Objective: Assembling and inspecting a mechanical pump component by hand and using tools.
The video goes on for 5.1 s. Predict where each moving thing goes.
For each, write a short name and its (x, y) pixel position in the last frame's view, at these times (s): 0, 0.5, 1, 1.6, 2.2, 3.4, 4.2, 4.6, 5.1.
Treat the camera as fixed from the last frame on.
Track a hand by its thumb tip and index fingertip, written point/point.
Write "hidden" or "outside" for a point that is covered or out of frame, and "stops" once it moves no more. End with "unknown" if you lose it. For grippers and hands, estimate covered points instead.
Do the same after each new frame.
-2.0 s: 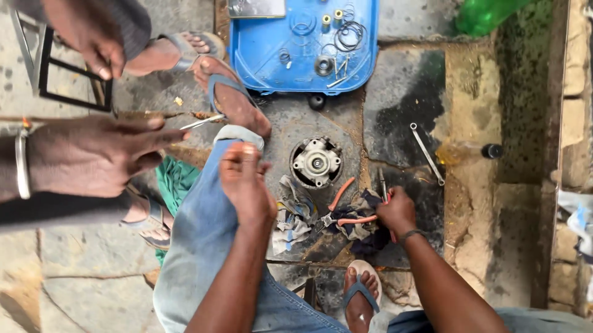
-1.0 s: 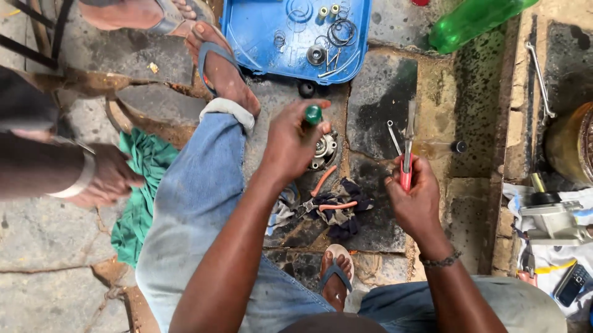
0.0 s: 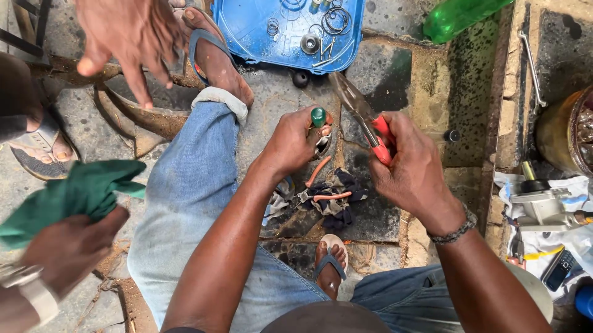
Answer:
green-handled screwdriver: (318, 117) (317, 119) (316, 120) (315, 115) (328, 116) (325, 107) (334, 109) (335, 111) (327, 111)
red-handled pliers: (365, 120) (344, 133) (381, 119) (371, 131) (367, 132) (379, 124) (398, 114) (383, 122) (359, 124)
left hand: (328, 127)/(327, 123) (320, 133)/(323, 128) (324, 127)/(326, 124) (326, 127)/(320, 117) (332, 128)/(323, 121) (313, 121)/(318, 113) (318, 128)/(329, 108) (320, 134)/(332, 110) (320, 120)/(323, 113)
right hand: (380, 150)/(381, 127) (371, 150)/(367, 125) (386, 147)/(389, 127) (374, 158)/(379, 137) (367, 160)/(373, 140) (372, 155)/(383, 140) (381, 142)/(397, 129) (375, 148)/(387, 132) (365, 154)/(370, 137)

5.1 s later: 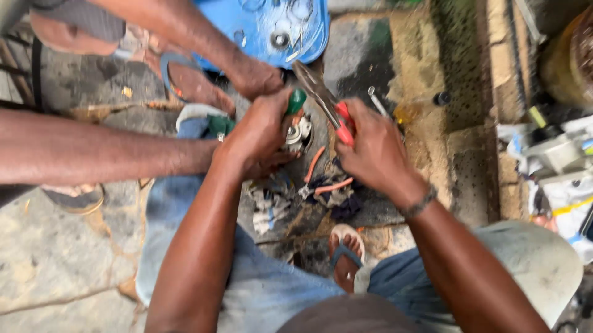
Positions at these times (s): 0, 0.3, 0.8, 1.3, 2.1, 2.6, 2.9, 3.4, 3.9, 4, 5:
green-handled screwdriver: (296, 101) (292, 89) (296, 97) (328, 119) hidden hidden hidden hidden hidden (388, 106) (388, 106)
red-handled pliers: (329, 106) (352, 101) (347, 100) (367, 109) (363, 161) stops
silver metal pump housing: (296, 132) (296, 132) (296, 132) (296, 132) (293, 122) (293, 116) (295, 118) (292, 151) outside outside outside
left hand: (292, 111)/(292, 103) (293, 104)/(295, 96) (297, 109)/(296, 101) (325, 134)/(322, 129) (305, 145)/(282, 118) (313, 136)/(269, 95) (305, 138)/(279, 99) (287, 147)/(284, 104) (235, 244)/(268, 182) (220, 263)/(271, 197) outside
right hand: (345, 136)/(345, 117) (350, 137)/(359, 117) (347, 134)/(358, 109) (359, 138)/(370, 127) (312, 142)/(310, 130) (311, 144)/(311, 121) (311, 142)/(311, 122) (319, 158)/(308, 121) (291, 277)/(311, 195) (288, 296)/(308, 228) outside

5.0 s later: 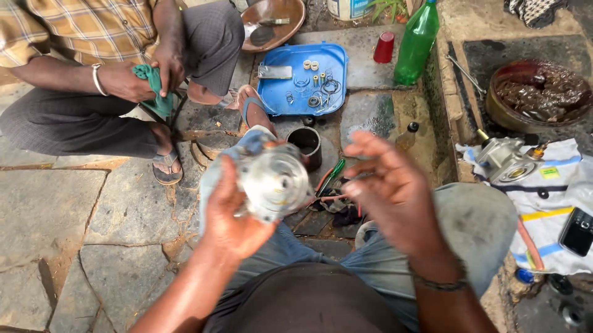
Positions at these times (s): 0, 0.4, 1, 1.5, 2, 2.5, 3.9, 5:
silver metal pump housing: (274, 181) (249, 75) (324, 67) (315, 67) (295, 104) (294, 114) (312, 81) (316, 89)
left hand: (221, 157)/(276, 145) (181, 53)/(241, 39) (279, 69)/(321, 70) (281, 44)/(311, 62) (253, 85)/(301, 79) (264, 84)/(301, 99) (302, 78)/(323, 62) (302, 74)/(330, 72)
right hand: (351, 190)/(356, 139) (384, 118)/(386, 84) (318, 224)/(304, 208) (327, 203)/(324, 194) (531, 125)/(525, 120) (528, 143)/(520, 131) (324, 137)/(328, 85) (371, 127)/(341, 95)

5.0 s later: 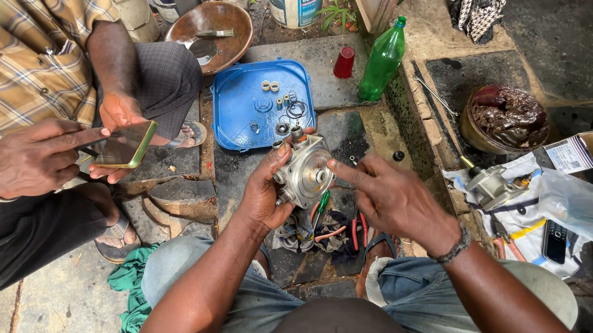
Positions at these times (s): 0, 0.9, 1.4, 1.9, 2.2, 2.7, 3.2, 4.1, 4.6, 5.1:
silver metal pump housing: (306, 171) (293, 163) (294, 161) (295, 164) (296, 164) (296, 167) (294, 169) (290, 162) stops
left hand: (283, 147)/(310, 133) (287, 156)/(289, 121) (293, 169)/(288, 118) (282, 160)/(293, 121) (274, 151)/(291, 122) (274, 144)/(301, 131) (270, 147)/(295, 130) (274, 142)/(284, 127) (304, 162)/(289, 124) (297, 159)/(288, 127)
right hand: (365, 191)/(329, 162) (313, 232)/(307, 179) (311, 214)/(315, 156) (309, 217)/(319, 152) (314, 227)/(310, 182) (351, 177)/(315, 150) (331, 210)/(316, 181) (344, 195)/(345, 163) (330, 192)/(321, 162) (329, 192)/(315, 165)

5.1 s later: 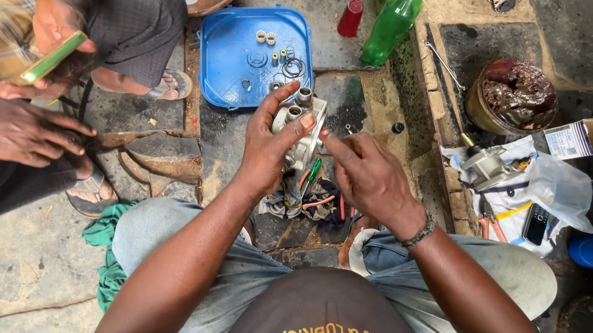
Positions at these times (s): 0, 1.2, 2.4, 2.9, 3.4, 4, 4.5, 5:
silver metal pump housing: (301, 128) (301, 138) (302, 138) (301, 131) (306, 131) (286, 184) hidden hidden
left hand: (309, 122)/(299, 86) (299, 111)/(302, 103) (290, 110)/(298, 107) (295, 114)/(287, 95) (297, 117)/(292, 98) (172, 88)/(200, 87) (159, 101)/(197, 95) (169, 102)/(203, 85)
right hand: (339, 161)/(328, 130) (334, 166)/(325, 129) (339, 155)/(325, 126) (330, 155)/(345, 114) (305, 157)/(345, 77) (283, 195)/(270, 159) (275, 199)/(269, 171) (270, 199)/(266, 173)

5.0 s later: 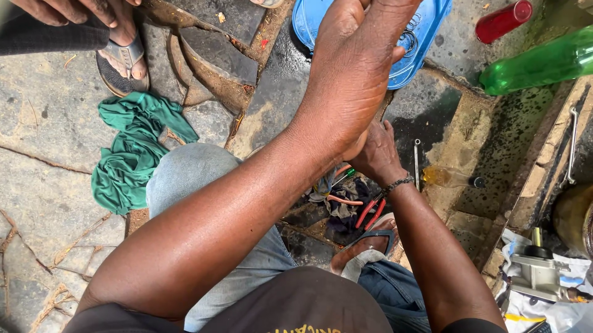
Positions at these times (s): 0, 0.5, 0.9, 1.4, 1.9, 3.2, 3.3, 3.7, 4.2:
dirty white rag with blue and yellow stripes: (320, 190) (320, 190) (320, 190) (335, 191) (351, 192) outside outside outside outside
left hand: (396, 6)/outside (402, 7)/(415, 30) (402, 16)/(409, 39) (401, 34)/(419, 18) (509, 105)/(488, 78) outside outside outside outside
right hand: (335, 151)/(346, 121) (337, 153)/(347, 123) (337, 152)/(349, 122) (323, 197)/(322, 189) (362, 199)/(355, 203) outside outside outside/(501, 331) outside/(412, 318)

